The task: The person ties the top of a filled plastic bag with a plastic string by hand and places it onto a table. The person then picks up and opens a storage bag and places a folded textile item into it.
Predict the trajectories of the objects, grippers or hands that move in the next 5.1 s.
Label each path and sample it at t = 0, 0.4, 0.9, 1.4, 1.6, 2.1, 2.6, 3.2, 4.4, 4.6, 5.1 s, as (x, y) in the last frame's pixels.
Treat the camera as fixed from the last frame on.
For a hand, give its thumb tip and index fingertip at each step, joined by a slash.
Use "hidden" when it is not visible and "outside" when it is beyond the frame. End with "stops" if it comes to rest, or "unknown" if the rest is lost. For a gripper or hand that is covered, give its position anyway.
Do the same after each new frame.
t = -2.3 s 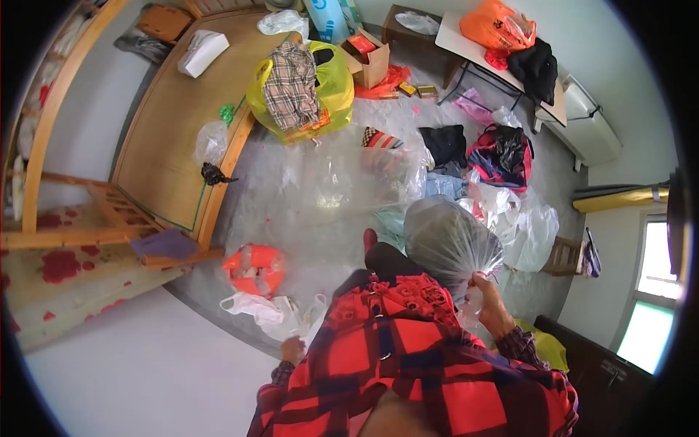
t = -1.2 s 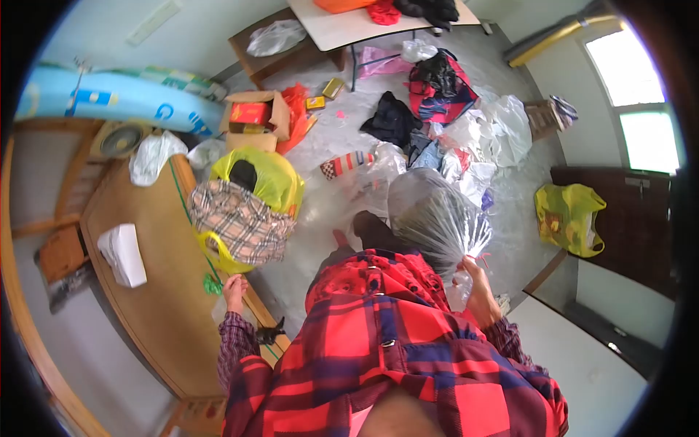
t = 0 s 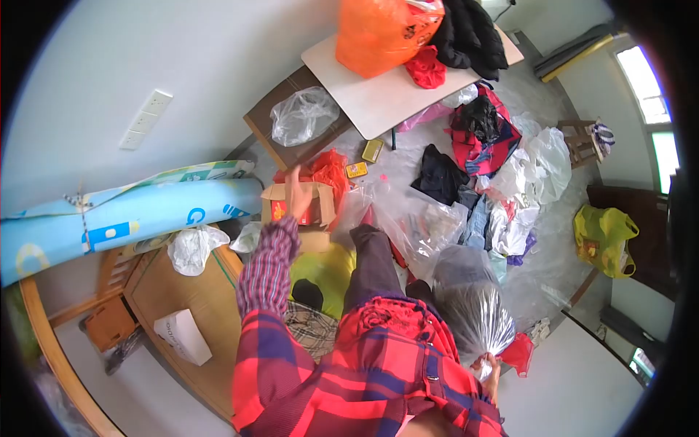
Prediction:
large tied clear plastic bag filled with dark clothes: (472, 303) (450, 293) (452, 297) (455, 288) (435, 270) (369, 228) (285, 100) (285, 60) (292, 56) stops
small crumpled clear plastic bag: (304, 116) (305, 115) (440, 193) (465, 181) stops
left hand: (309, 187)/(298, 169) (311, 128)/(298, 104) (431, 223)/(433, 195) (410, 262)/(397, 266) (397, 254)/(408, 268) unknown
right hand: (492, 353)/(486, 357) (475, 360)/(465, 364) (468, 356)/(462, 357) (454, 341)/(447, 350) (446, 328)/(443, 336) (368, 353)/(376, 341) (200, 76)/(219, 96) (379, 182)/(381, 188) (467, 233)/(472, 211) (460, 295)/(464, 292) (403, 341)/(403, 337)

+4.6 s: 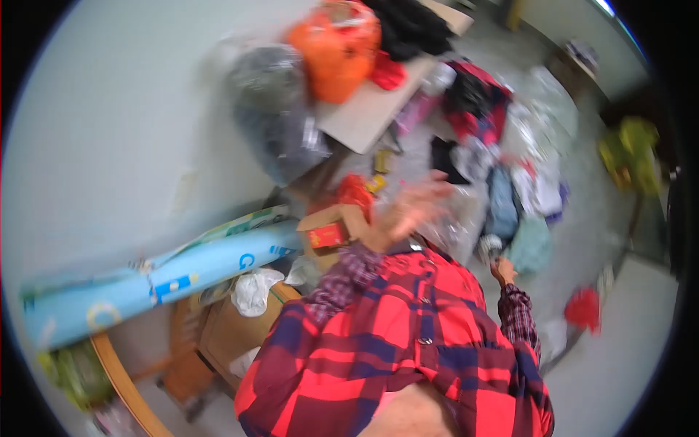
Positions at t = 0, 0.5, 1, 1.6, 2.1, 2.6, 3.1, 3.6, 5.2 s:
left hand: (424, 190)/(440, 177) (381, 240)/(383, 239) (396, 259)/(397, 257) (397, 259)/(398, 259) (385, 264)/(387, 265) (389, 320)/(392, 322) (411, 304)/(404, 301) (402, 309)/(403, 310) (581, 256)/(580, 253)
right hand: (490, 263)/(495, 259) (454, 327)/(455, 324) (474, 321)/(470, 319) (472, 322)/(470, 320) (476, 365)/(474, 364) (513, 292)/(511, 292) (503, 320)/(502, 322) (496, 351)/(494, 352) (582, 342)/(579, 341)

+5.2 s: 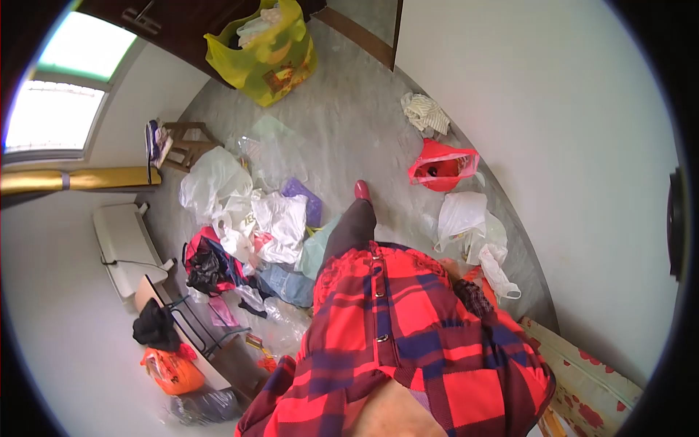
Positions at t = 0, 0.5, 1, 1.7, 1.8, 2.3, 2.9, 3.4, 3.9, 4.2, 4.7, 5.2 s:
left hand: (325, 272)/(324, 268) (268, 131)/(268, 137) (287, 129)/(285, 136) (277, 18)/(277, 24) (285, 3)/(286, 9) outside outside outside outside outside outside outside
right hand: (437, 261)/(436, 261) (409, 158)/(409, 160) (380, 39)/(380, 43) outside/(387, 2) (390, 9)/(390, 13) outside (424, 12)/(424, 16) (453, 28)/(453, 31) (516, 18)/(515, 19) outside outside outside

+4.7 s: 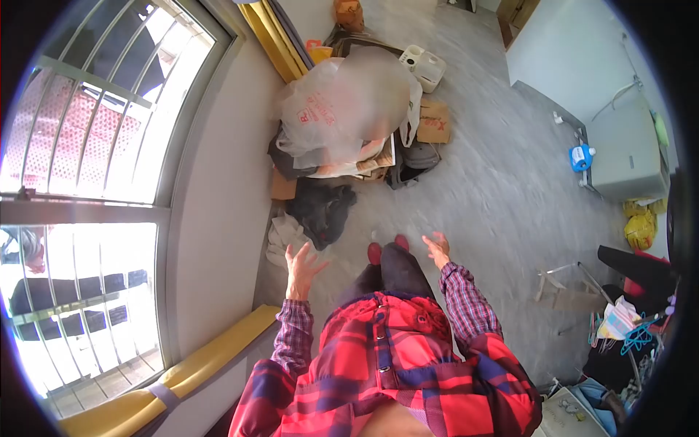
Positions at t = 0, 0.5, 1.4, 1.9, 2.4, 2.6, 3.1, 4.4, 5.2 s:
translucent plastic bag with red lettering: (323, 111) (323, 111) (312, 109) (284, 174) (275, 197) (273, 206) (276, 209) (293, 211) (281, 190)
black plastic bag: (284, 156) (284, 156) (284, 156) (284, 156) (284, 156) (284, 156) (284, 156) (325, 183) hidden
red and white bag printed with a portrait: (355, 164) (355, 164) (355, 164) (355, 164) (355, 164) (355, 164) (355, 164) (355, 164) (316, 206)
left hand: (305, 253)/(292, 244) (304, 190)/(305, 202) (327, 139)/(323, 140) (308, 205)/(309, 207) (307, 228)/(306, 230) (310, 236)/(311, 237) (312, 233)/(313, 236) (323, 237)/(332, 230) (313, 209)/(318, 212)
right hand: (423, 237)/(431, 235) (357, 120)/(375, 98) (335, 137)/(330, 136) (368, 120)/(369, 114) (368, 104)/(368, 89) (372, 106)/(370, 92) (339, 111)/(333, 99) (333, 180)/(329, 182) (331, 172)/(325, 174)

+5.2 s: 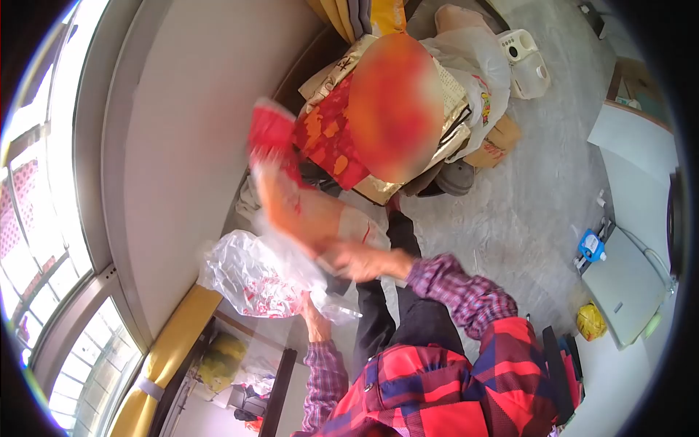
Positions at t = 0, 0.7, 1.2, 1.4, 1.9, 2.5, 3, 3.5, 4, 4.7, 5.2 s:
translucent plastic bag with red lettering: (260, 275) (279, 308) (259, 329) (247, 333) (216, 309) (295, 93) (384, 94) (321, 95) (381, 108) stops
red and white bag printed with a portrait: (306, 202) (334, 266) (317, 281) (314, 283) (288, 228) (392, 70) (427, 47) (447, 64) (447, 64) (447, 64) hidden
red and orange patterned storage bag: (374, 111) (374, 111) (384, 112) (467, 130) (521, 220) (517, 229) (515, 228) (515, 223) (498, 231) (304, 395) (276, 406)
left hand: (301, 294)/(306, 286) (309, 324)/(308, 315) (288, 338)/(295, 330) (291, 338)/(295, 331) (300, 330)/(289, 318) (365, 191)/(360, 174) (394, 156)/(363, 132) (334, 158)/(301, 144) (376, 228)/(360, 202) (315, 409)/(312, 405) (282, 423)/(290, 419)
right hand: (338, 273)/(329, 268) (388, 182)/(392, 173) (429, 121)/(427, 115) (518, 165)/(515, 152) (545, 252)/(541, 243) (536, 262)/(534, 254) (535, 263)/(533, 254) (541, 261)/(540, 251) (535, 255)/(530, 242) (327, 392)/(315, 368) (286, 388)/(284, 381)

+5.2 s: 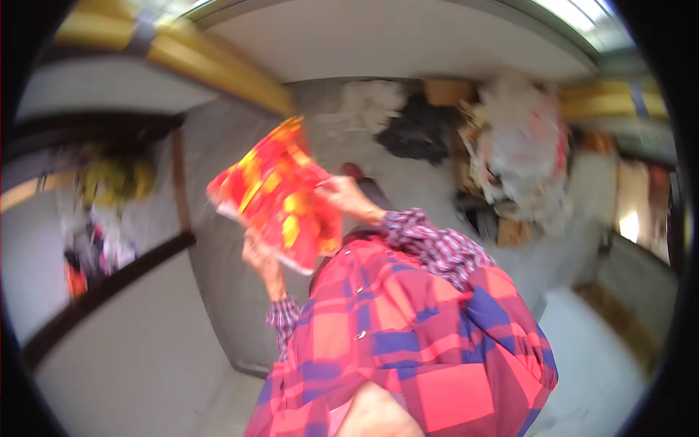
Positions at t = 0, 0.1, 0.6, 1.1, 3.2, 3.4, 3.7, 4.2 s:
red and orange patterned storage bag: (280, 197) (257, 185) (225, 181) (184, 221) (110, 239) (103, 228) (96, 228) (92, 240)
left hand: (252, 228)/(264, 234) (231, 224)/(240, 234) (163, 279)/(162, 274) (141, 334)/(134, 330) (106, 244)/(96, 240) (112, 242)/(109, 236) (93, 230)/(96, 228) (92, 265)/(92, 258)
right hand: (318, 190)/(316, 183) (304, 174)/(304, 171) (325, 135)/(326, 131) (315, 119)/(316, 112) (112, 229)/(116, 231) (102, 226)/(104, 231) (93, 213)/(94, 213) (97, 220)/(100, 218)

